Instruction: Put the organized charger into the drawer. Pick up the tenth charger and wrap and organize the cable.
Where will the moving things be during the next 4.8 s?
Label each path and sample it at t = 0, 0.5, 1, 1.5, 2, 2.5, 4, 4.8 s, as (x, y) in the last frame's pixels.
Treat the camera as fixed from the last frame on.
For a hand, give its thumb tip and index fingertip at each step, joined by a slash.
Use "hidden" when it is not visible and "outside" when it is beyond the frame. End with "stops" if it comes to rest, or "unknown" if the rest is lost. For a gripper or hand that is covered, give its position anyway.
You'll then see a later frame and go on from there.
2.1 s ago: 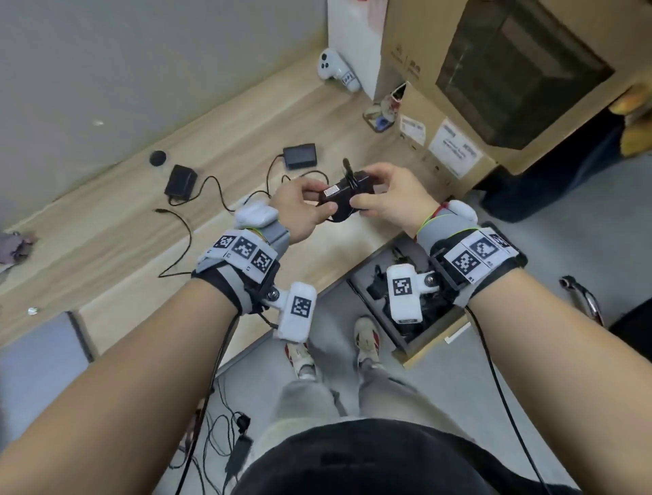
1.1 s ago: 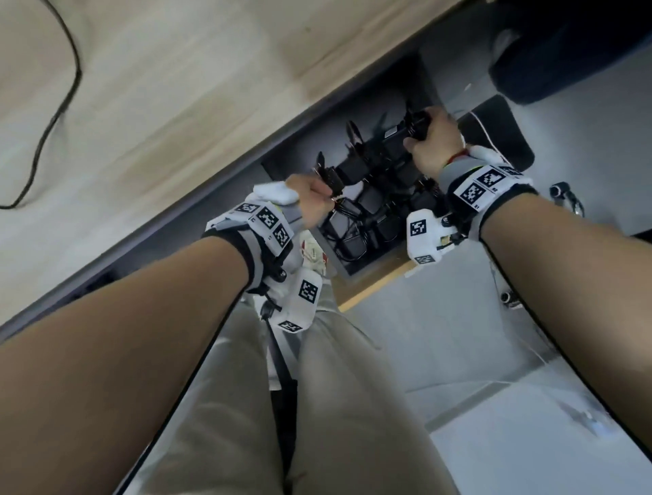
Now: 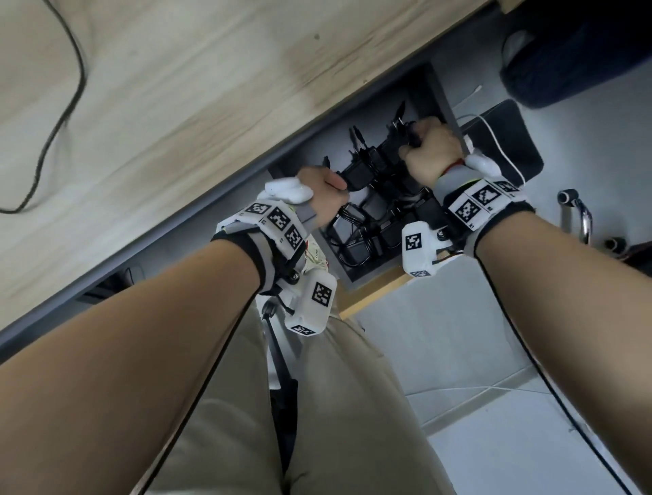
left hand: (342, 192)/(347, 185) (253, 92)/(257, 89) outside outside unknown
right hand: (405, 145)/(415, 128) (303, 34)/(300, 51) outside outside unknown

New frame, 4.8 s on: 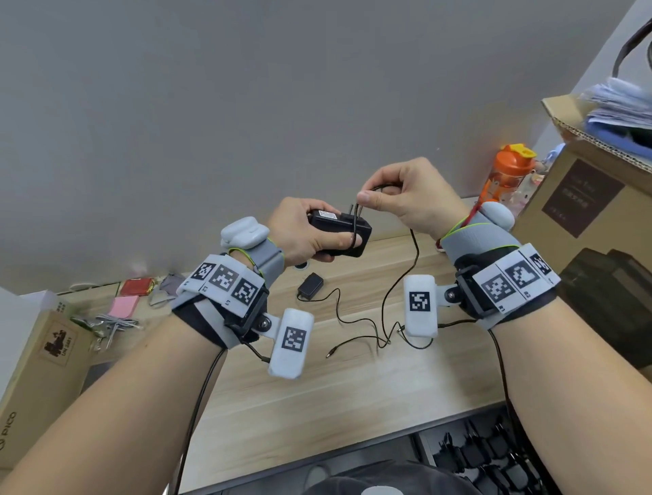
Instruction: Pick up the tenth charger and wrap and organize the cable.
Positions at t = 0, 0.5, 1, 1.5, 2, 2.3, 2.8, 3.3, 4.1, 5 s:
black charger with cable: (339, 232) (326, 199) (327, 223) (342, 207) (324, 200) (335, 223) (348, 210) (325, 202) (342, 194) (344, 221)
left hand: (365, 242)/(347, 224) (344, 202)/(331, 191) (341, 234)/(331, 217) (356, 211)/(346, 201) (338, 196)/(325, 193) (342, 230)/(341, 215) (362, 216)/(354, 200) (339, 203)/(327, 190) (357, 199)/(346, 184) (353, 215)/(340, 203)
right hand: (357, 197)/(363, 198) (343, 215)/(342, 236) (350, 193)/(351, 204) (359, 199)/(358, 216) (343, 213)/(343, 224) (355, 193)/(354, 201) (365, 196)/(367, 215) (346, 218)/(345, 229) (352, 206)/(350, 223) (366, 186)/(362, 180)

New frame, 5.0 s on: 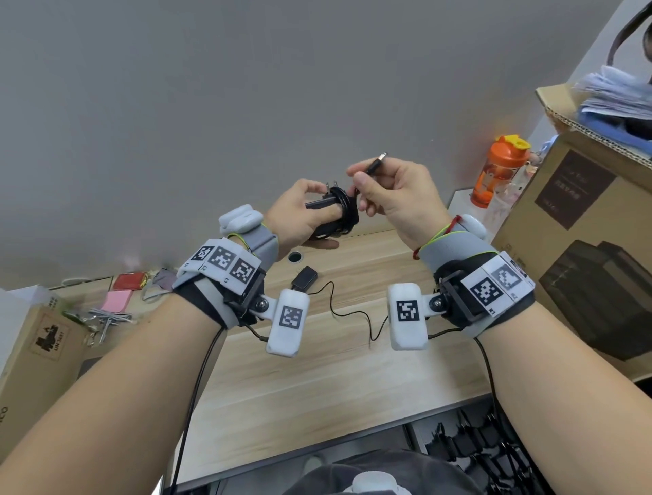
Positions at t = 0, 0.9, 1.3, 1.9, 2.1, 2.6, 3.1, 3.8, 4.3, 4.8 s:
black charger with cable: (332, 213) (332, 200) (332, 198) (331, 204) (327, 204) (335, 216) (335, 225) (347, 238) (366, 260) (442, 329)
left hand: (341, 208)/(329, 196) (340, 207)/(332, 181) (339, 207)/(335, 185) (331, 194)/(338, 199) (323, 174)/(335, 203) (338, 181)/(345, 210) (346, 190)/(349, 221) (370, 248)/(367, 233) (388, 256)/(367, 251) (434, 323)/(433, 317)
right hand: (354, 178)/(350, 172) (337, 211)/(353, 206) (342, 201)/(352, 196) (342, 189)/(345, 180) (348, 193)/(340, 181) (361, 184)/(356, 183) (366, 180)/(371, 183) (370, 186)/(380, 187) (388, 233)/(386, 242) (448, 332)/(454, 319)

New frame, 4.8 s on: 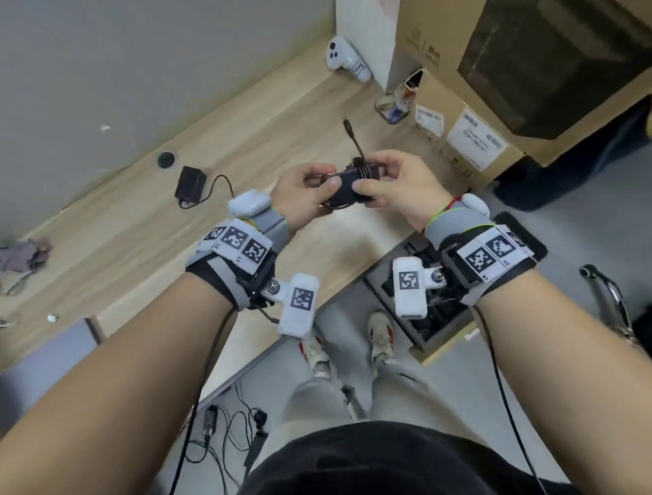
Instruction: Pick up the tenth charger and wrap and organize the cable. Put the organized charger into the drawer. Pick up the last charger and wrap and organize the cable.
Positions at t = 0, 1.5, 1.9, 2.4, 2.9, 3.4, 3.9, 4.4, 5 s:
black charger with cable: (350, 185) (381, 255) (381, 260) (393, 263) hidden hidden hidden hidden hidden
black charger with cable: (189, 184) (189, 184) (189, 184) (189, 184) (189, 184) (189, 184) (186, 192) (172, 197) (81, 123)
left hand: (337, 183)/(336, 175) (386, 288)/(383, 285) (380, 282)/(380, 284) (409, 281)/(413, 282) (335, 220)/(339, 224) (173, 206)/(162, 196) (157, 229)/(156, 228) (163, 200)/(154, 206) (51, 98)/(58, 104)
right hand: (357, 187)/(361, 165) (382, 259)/(387, 249) (383, 262)/(393, 260) (416, 258)/(414, 257) (358, 199)/(358, 200) (202, 185)/(197, 171) (182, 209)/(176, 182) (159, 219)/(149, 187) (101, 185)/(112, 121)

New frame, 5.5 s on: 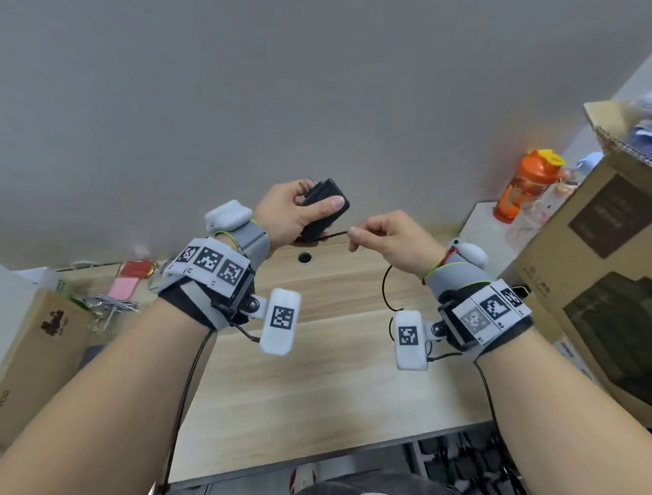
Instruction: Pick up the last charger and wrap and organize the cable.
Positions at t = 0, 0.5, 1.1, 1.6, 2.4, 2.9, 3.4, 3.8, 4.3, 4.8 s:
black charger with cable: (323, 207) (325, 212) (322, 201) (338, 224) (321, 189) (330, 225) (350, 213) (326, 190) (345, 218) (340, 186)
left hand: (341, 199)/(330, 199) (349, 224)/(339, 207) (347, 203)/(332, 193) (355, 243)/(345, 221) (347, 197)/(329, 182) (346, 243)/(335, 221) (364, 222)/(354, 207) (343, 193)/(325, 182) (362, 236)/(357, 210) (362, 196)/(344, 178)
right hand: (349, 229)/(353, 249) (348, 206)/(348, 224) (355, 212)/(359, 229) (357, 197)/(370, 201) (331, 222)/(325, 238) (344, 202)/(355, 210) (360, 190)/(365, 215) (342, 217)/(338, 228) (363, 180)/(374, 188) (353, 213)/(350, 231)

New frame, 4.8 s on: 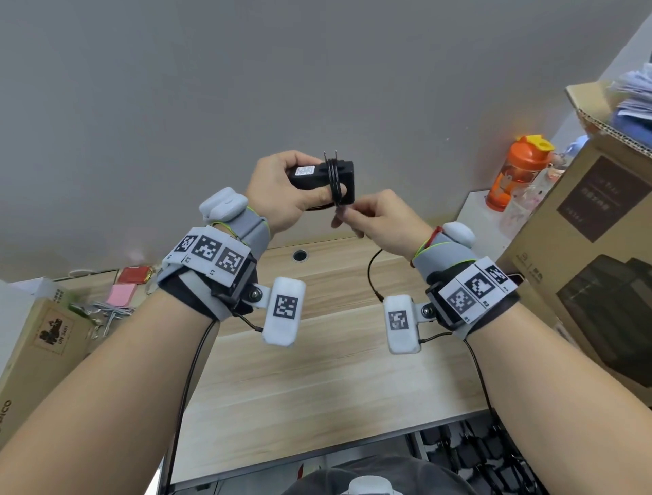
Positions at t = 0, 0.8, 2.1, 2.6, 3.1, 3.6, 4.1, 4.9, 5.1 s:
black charger with cable: (323, 182) (337, 210) (323, 199) (328, 200) (329, 202) (329, 208) (328, 212) (334, 231) (334, 232)
left hand: (342, 190)/(324, 173) (351, 228)/(339, 199) (337, 197)/(323, 184) (320, 199)/(331, 189) (330, 199)/(337, 190) (327, 204)/(339, 203) (326, 204)/(339, 206) (360, 209)/(340, 222) (355, 204)/(343, 220)
right hand: (336, 208)/(335, 226) (353, 175)/(357, 186) (339, 194)/(355, 173) (327, 206)/(346, 197) (341, 193)/(355, 179) (343, 199)/(344, 178) (348, 200)/(352, 190) (351, 194)/(357, 195) (353, 197)/(359, 198)

